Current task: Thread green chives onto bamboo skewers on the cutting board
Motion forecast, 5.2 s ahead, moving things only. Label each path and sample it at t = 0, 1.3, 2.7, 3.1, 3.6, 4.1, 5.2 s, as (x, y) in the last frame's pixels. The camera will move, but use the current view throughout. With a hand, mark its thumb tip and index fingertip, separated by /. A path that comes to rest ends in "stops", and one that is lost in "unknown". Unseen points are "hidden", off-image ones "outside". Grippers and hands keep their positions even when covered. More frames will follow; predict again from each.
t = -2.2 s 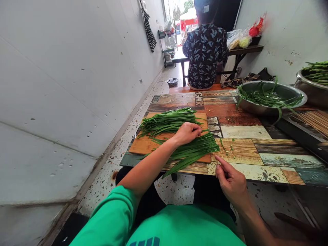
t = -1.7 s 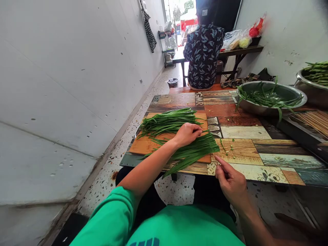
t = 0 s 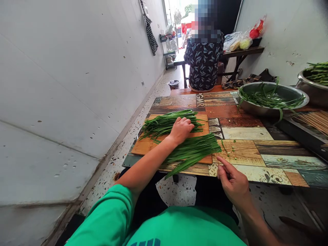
bamboo skewer threaded with green chives: (198, 149) (199, 149) (199, 149) (199, 149) (199, 148) (197, 148) (215, 107)
left hand: (192, 128)/(190, 130) (201, 132)/(205, 132) (201, 134)/(207, 134) (200, 131)/(203, 131) (207, 133)/(206, 133) (210, 134)/(206, 137) (180, 141)/(182, 138)
right hand: (219, 167)/(216, 157) (220, 167)/(215, 156) (220, 167)/(216, 157) (220, 168)/(216, 156) (220, 168)/(215, 156) (219, 166)/(212, 157) (258, 115)/(248, 110)

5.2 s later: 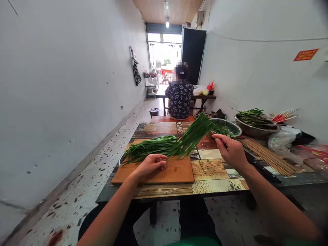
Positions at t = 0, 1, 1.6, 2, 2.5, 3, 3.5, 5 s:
bamboo skewer threaded with green chives: (193, 135) (166, 171) (172, 170) stops
left hand: (168, 162)/(168, 160) (125, 155)/(125, 150) (170, 155)/(168, 155) (170, 157)/(170, 158) (175, 156)/(175, 156) stops
right hand: (217, 140)/(212, 137) (187, 180)/(185, 179) (191, 179)/(187, 174) stops

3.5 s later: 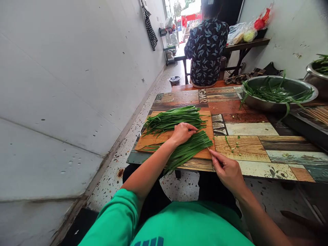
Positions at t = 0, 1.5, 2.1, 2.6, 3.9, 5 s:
left hand: (195, 132)/(197, 130) (195, 130)/(196, 131) (194, 130)/(196, 131) (195, 132)/(198, 132) (191, 125)/(193, 125) (193, 125)/(194, 126)

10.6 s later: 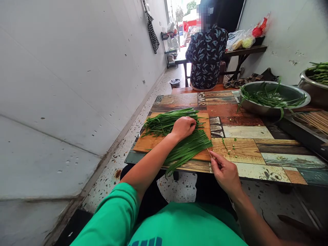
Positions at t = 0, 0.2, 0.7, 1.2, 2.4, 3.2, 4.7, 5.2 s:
left hand: (194, 125)/(195, 127) (193, 128)/(195, 128) (193, 129)/(196, 129) (195, 131)/(198, 131) (197, 130)/(196, 131) (198, 131)/(199, 132) stops

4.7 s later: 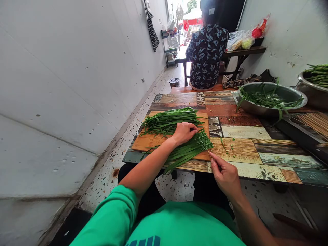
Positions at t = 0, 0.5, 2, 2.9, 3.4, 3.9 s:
bamboo skewer threaded with green chives: (191, 148) (191, 148) (191, 142) (250, 55) (233, 66) (207, 101)
left hand: (197, 131)/(198, 131) (197, 132)/(199, 132) (203, 128)/(202, 131) (167, 134)/(169, 135) (169, 135)/(170, 137) (169, 136)/(170, 138)
right hand: (212, 161)/(208, 153) (212, 161)/(208, 153) (213, 144)/(207, 140) (298, 41)/(285, 46) (246, 68)/(241, 71) (221, 102)/(225, 100)

